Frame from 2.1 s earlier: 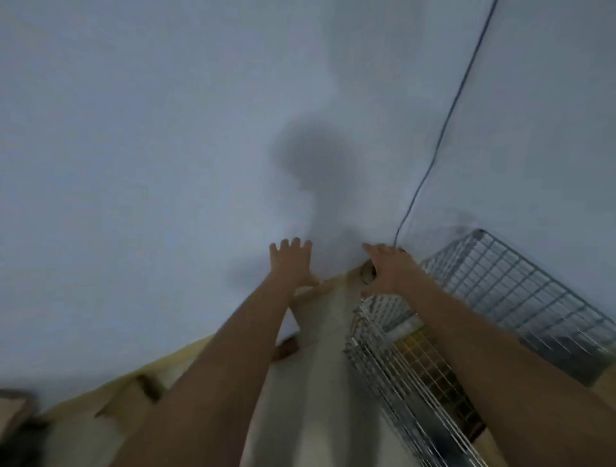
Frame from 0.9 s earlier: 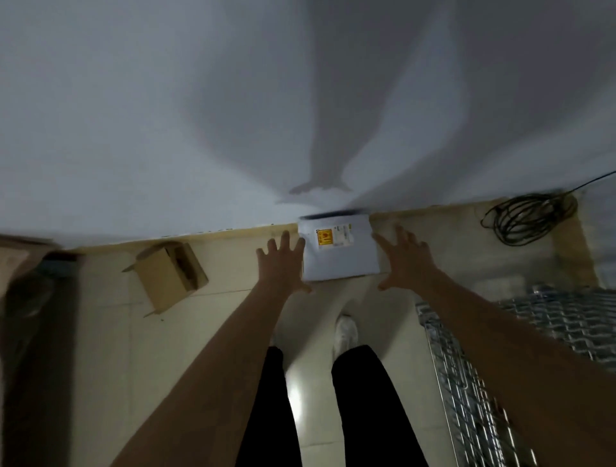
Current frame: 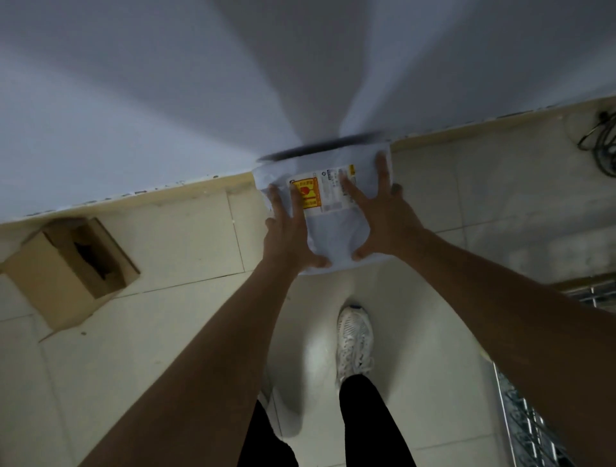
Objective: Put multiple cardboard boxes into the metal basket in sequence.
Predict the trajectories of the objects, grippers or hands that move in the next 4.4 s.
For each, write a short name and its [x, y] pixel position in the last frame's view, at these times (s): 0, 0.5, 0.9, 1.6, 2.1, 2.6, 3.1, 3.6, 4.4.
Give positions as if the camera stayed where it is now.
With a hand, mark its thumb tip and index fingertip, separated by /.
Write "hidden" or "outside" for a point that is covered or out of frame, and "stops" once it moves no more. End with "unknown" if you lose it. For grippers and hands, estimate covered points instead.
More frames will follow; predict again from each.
white plastic mailer bag: [327, 209] [335, 231] [465, 280] hidden outside outside outside outside hidden
left hand: [335, 262]/[295, 182] [352, 286]/[333, 196] unknown
right hand: [345, 258]/[343, 170] [351, 285]/[360, 198] unknown

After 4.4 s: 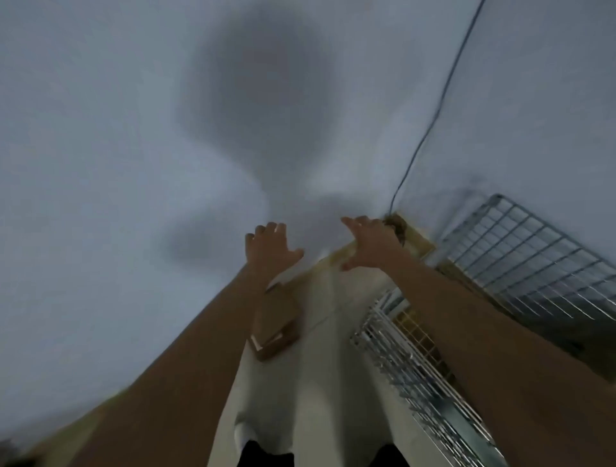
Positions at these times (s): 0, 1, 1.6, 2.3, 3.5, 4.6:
plain flat cardboard box: [276, 313] [276, 313] [272, 312] [268, 318] [266, 321] [548, 302]
left hand: [304, 248]/[283, 226] [252, 335]/[233, 316] [271, 327]/[250, 308] [265, 331]/[251, 308] [261, 319]/[259, 302] [493, 312]/[602, 279]
right hand: [337, 269]/[343, 217] [276, 329]/[276, 296] [278, 321]/[273, 289] [282, 325]/[266, 299] [281, 323]/[269, 305] [525, 342]/[615, 285]

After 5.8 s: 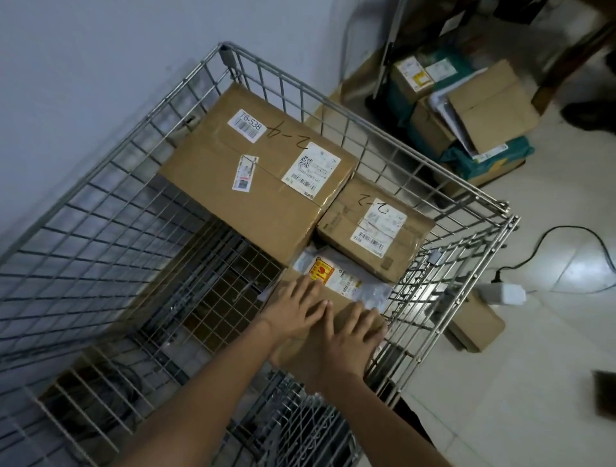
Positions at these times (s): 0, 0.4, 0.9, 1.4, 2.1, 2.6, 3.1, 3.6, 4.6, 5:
plain flat cardboard box: [318, 332] [318, 332] [319, 327] [312, 326] [327, 315] [331, 292] [334, 300] [337, 323] stops
left hand: [280, 348]/[327, 293] [279, 355]/[325, 292] [295, 336]/[332, 294] [278, 284]/[301, 262] [262, 264]/[292, 248] [274, 264]/[298, 246] [275, 310]/[264, 269] unknown
right hand: [310, 380]/[334, 297] [307, 377]/[331, 297] [315, 361]/[339, 295] [285, 357]/[302, 285] [289, 351]/[327, 277] [298, 327]/[323, 261] [296, 340]/[299, 259] outside unknown

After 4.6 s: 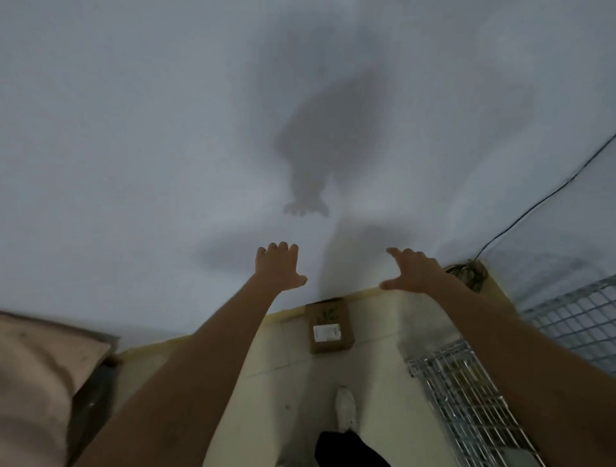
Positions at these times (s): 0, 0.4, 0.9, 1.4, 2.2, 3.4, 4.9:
cardboard box with green logo: [329, 324] [329, 324] [329, 324] [331, 324] [329, 334] [547, 324] outside
left hand: [307, 276]/[292, 249] [314, 296]/[304, 274] [316, 321]/[308, 305] [322, 325]/[312, 308] [322, 335]/[310, 314] [552, 335]/[558, 274] outside
right hand: [378, 286]/[388, 248] [360, 295]/[364, 268] [345, 327]/[349, 305] [334, 333]/[341, 307] [330, 343]/[343, 318] [565, 355]/outside outside

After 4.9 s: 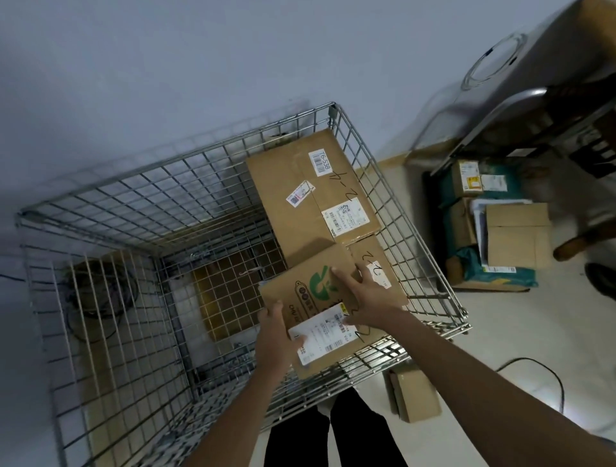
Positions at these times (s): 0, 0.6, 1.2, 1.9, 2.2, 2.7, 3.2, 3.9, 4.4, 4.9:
cardboard box with green logo: [321, 308] [300, 315] [312, 313] [316, 313] [333, 301] stops
small taped cardboard box: hidden hidden hidden hidden hidden [257, 322] [271, 312] [254, 320] [182, 275] [356, 220]
left hand: [306, 335]/[281, 301] [285, 341]/[258, 311] [296, 336]/[262, 306] [270, 329]/[256, 320] [205, 353]/[197, 348] [221, 365]/[212, 348] [248, 345]/[234, 331] [229, 343]/[219, 329] [138, 301]/[124, 291] [308, 237]/[294, 231]
right hand: [344, 321]/[335, 264] [327, 329]/[323, 272] [344, 318]/[337, 272] [303, 314]/[307, 284] [216, 352]/[212, 318] [244, 358]/[256, 324] [265, 326]/[277, 313] [245, 333]/[254, 305] [162, 286]/[177, 248] [339, 235]/[351, 191]

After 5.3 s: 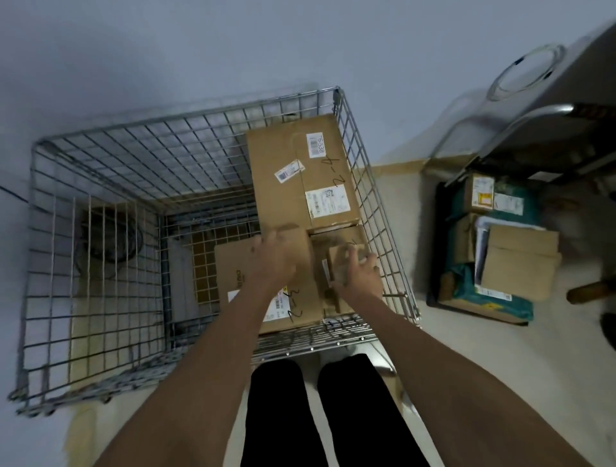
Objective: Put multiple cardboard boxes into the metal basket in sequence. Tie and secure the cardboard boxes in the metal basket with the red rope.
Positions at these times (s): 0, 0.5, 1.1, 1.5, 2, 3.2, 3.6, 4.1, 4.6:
small taped cardboard box: [347, 274] [340, 264] hidden hidden hidden hidden hidden [217, 368] [217, 368]
left hand: [293, 264]/[287, 245] [280, 276]/[295, 250] outside unknown
right hand: [331, 284]/[350, 251] [322, 261]/[337, 238] [288, 34]/outside unknown

